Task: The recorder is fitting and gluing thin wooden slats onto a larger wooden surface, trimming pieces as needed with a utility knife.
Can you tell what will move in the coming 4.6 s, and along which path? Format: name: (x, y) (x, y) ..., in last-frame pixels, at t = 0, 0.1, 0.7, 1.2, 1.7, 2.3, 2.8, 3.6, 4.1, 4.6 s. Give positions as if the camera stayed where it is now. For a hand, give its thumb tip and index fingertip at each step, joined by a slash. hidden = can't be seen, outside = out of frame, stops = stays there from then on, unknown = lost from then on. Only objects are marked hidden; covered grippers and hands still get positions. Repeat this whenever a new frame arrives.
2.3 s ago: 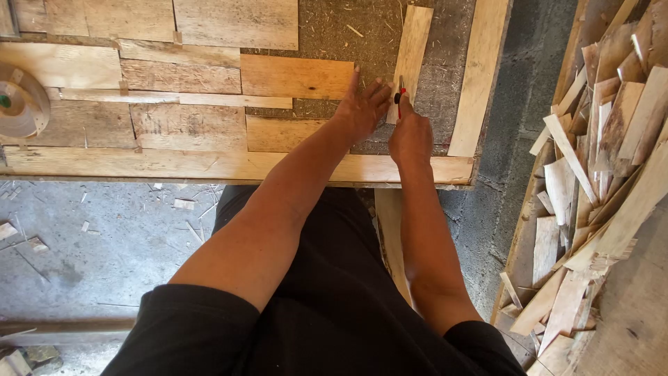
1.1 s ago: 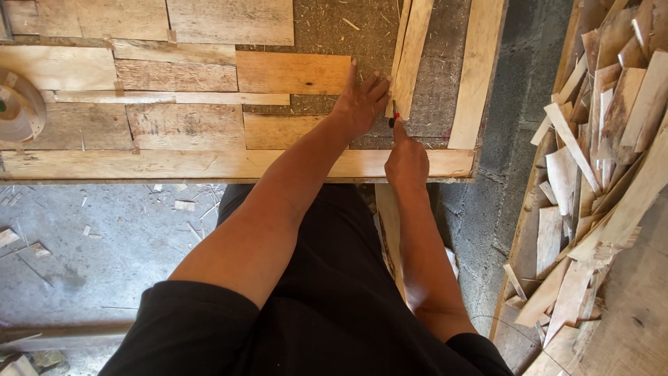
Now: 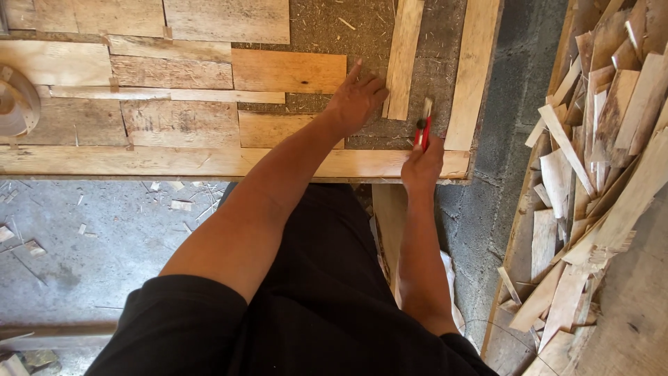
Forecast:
red utility knife: (424, 127) (428, 116) (337, 154) stops
pale wooden slat: (405, 56) (405, 56) (395, 59) (435, 56) (426, 50) (388, 61) stops
thin narrow wood strip: (392, 56) (392, 56) (392, 56) (392, 56) (392, 56) (358, 21) (228, 100) (184, 72) (190, 68) (197, 69)
left hand: (365, 107)/(387, 88) (364, 109)/(381, 97) (283, 150)/(288, 147) (232, 152)/(234, 147) (224, 150)/(225, 142) (227, 139)/(228, 126) (215, 100)/(214, 97) (166, 66)/(163, 63) (162, 49)/(156, 40) (159, 40)/(158, 28)
right hand: (419, 144)/(424, 136) (426, 131)/(436, 121) (383, 109)/(416, 91) (423, 94)/(432, 102) (381, 77)/(402, 65) (363, 70)/(363, 62) (257, 121)/(252, 116) (240, 102)/(236, 99) (240, 103)/(241, 100) (244, 102)/(244, 99)

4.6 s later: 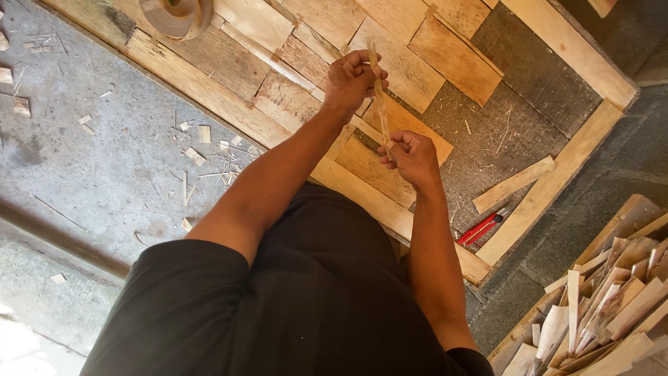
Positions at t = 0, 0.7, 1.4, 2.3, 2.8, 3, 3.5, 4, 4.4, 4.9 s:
thin narrow wood strip: (380, 99) (384, 89) (417, 120) (423, 113) (422, 116) stops
left hand: (378, 67)/(380, 58) (388, 71)/(394, 66) (402, 107)/(396, 105) (377, 132)/(385, 116) (377, 134)/(384, 115) (383, 129)/(386, 115) (375, 128)/(383, 112) (377, 131)/(385, 110) stops
right hand: (390, 141)/(386, 138) (393, 136)/(391, 130) (448, 131)/(447, 130) (466, 138)/(465, 136) (459, 138)/(458, 137) (458, 137)/(457, 137) (457, 134)/(455, 135) (455, 134)/(454, 135) (456, 133)/(455, 134) (448, 135)/(450, 137)

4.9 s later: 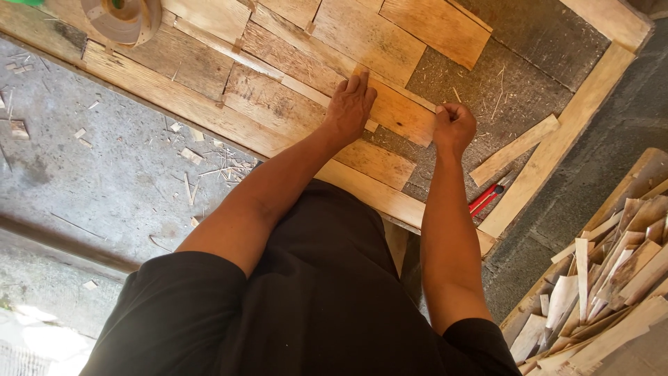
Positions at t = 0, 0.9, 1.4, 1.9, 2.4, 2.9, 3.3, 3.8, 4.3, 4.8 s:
thin narrow wood strip: (402, 91) (404, 93) (403, 93) (404, 93) (401, 92) (399, 87) (397, 86) (395, 85) stops
left hand: (361, 116)/(365, 90) (366, 118)/(365, 92) (376, 121)/(386, 80) (377, 120)/(385, 79) (377, 121)/(385, 81) (378, 117)/(386, 78) (376, 118)/(384, 78) (374, 116)/(383, 77) stops
right hand: (440, 107)/(442, 108) (449, 111)/(451, 115) (443, 112)/(447, 115) (455, 121)/(456, 117) (391, 120)/(415, 98) (423, 107)/(426, 95) (421, 102)/(425, 95) (419, 101)/(424, 98) (403, 100)/(411, 81) (380, 104)/(400, 73)

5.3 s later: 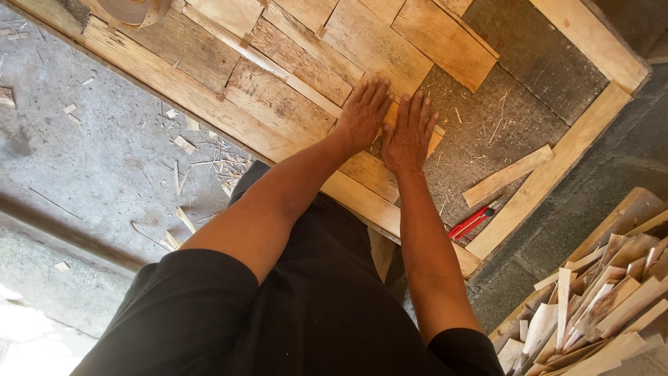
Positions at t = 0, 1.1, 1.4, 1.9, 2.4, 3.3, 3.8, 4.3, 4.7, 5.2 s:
red utility knife: (473, 221) (473, 221) (473, 221) (473, 221) (479, 205) (485, 205) (441, 176) (351, 126) (189, 79) (89, 82)
roll of brown tape: (130, 6) (130, 6) (130, 6) (130, 6) (130, 6) (130, 6) outside outside (28, 4) outside
short piece of brown tape: hidden hidden hidden hidden hidden hidden hidden hidden (146, 38) (146, 76)
left hand: (384, 125)/(391, 92) (378, 117)/(392, 85) (377, 118)/(392, 84) (381, 116)/(394, 81) (364, 135)/(369, 104) (151, 28)/(152, 27) outside/(142, 3) outside/(148, 5) (142, 39)/(132, 34) (143, 76)/(136, 47)
right hand: (387, 120)/(408, 95) (408, 143)/(439, 121) (419, 150)/(452, 134) (454, 168)/(488, 161) (464, 194)/(504, 196) (498, 194)/(501, 208) (462, 168)/(458, 169) (378, 114)/(383, 109) (234, 86)/(233, 68) (143, 89)/(138, 73)

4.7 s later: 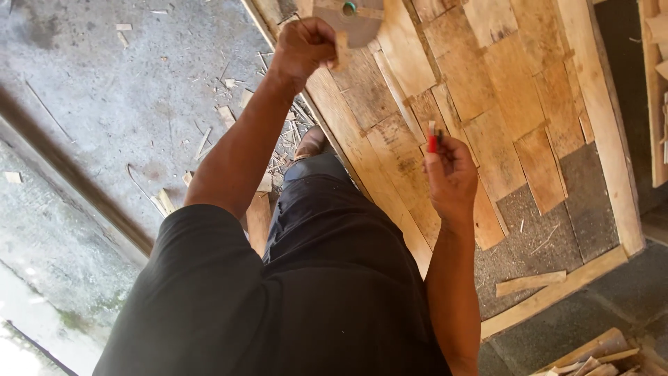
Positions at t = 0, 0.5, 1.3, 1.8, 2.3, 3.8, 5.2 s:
red utility knife: (434, 148) (380, 119) (364, 112) (362, 110) (360, 123) (336, 114) (336, 114)
roll of brown tape: (349, 12) (334, 26) stops
short piece of brown tape: (341, 50) (346, 95) (341, 105) (345, 103) (343, 106) (339, 133) (300, 2)
left hand: (336, 47)/(332, 39) (345, 94)/(357, 69) (341, 114)/(361, 81) (344, 111)/(363, 79) (344, 106)/(362, 61) (333, 134)/(339, 128) outside
right hand: (431, 155)/(436, 141) (381, 128)/(381, 111) (381, 121)/(375, 101) (380, 120)/(374, 102) (378, 131)/(378, 120) (345, 134)/(343, 136) (316, 10)/(318, 13)

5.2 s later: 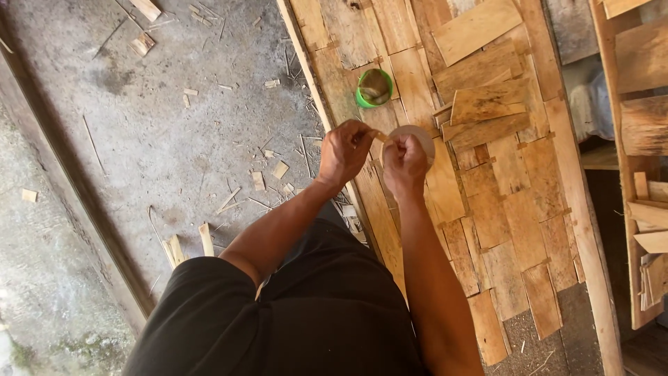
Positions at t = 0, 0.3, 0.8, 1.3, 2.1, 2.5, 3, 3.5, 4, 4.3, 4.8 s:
red utility knife: (399, 231) (399, 231) (399, 231) (399, 231) (399, 231) (399, 231) (399, 231) (399, 231) (399, 231) (415, 232) (434, 234)
short piece of brown tape: (382, 137) (386, 116) (377, 113) (386, 122) (383, 116) (365, 116) (365, 118) (379, 134) (392, 171) (397, 186) (422, 189)
left hand: (374, 132)/(370, 133) (377, 110)/(374, 110) (384, 115)/(360, 102) (382, 113)/(351, 101) (371, 116)/(372, 107) (363, 115)/(358, 107) (356, 120)/(346, 112) (369, 137)/(361, 125) (391, 173)/(388, 170) (399, 184)/(400, 182) (421, 193)/(427, 182)
right hand: (390, 142)/(389, 143) (396, 123)/(395, 125) (389, 119)/(390, 127) (394, 129)/(396, 129) (396, 118)/(401, 117) (379, 135)/(375, 105) (386, 141)/(383, 102) (393, 130)/(406, 118) (395, 168)/(409, 153) (429, 191)/(433, 183) (419, 236)/(430, 229)

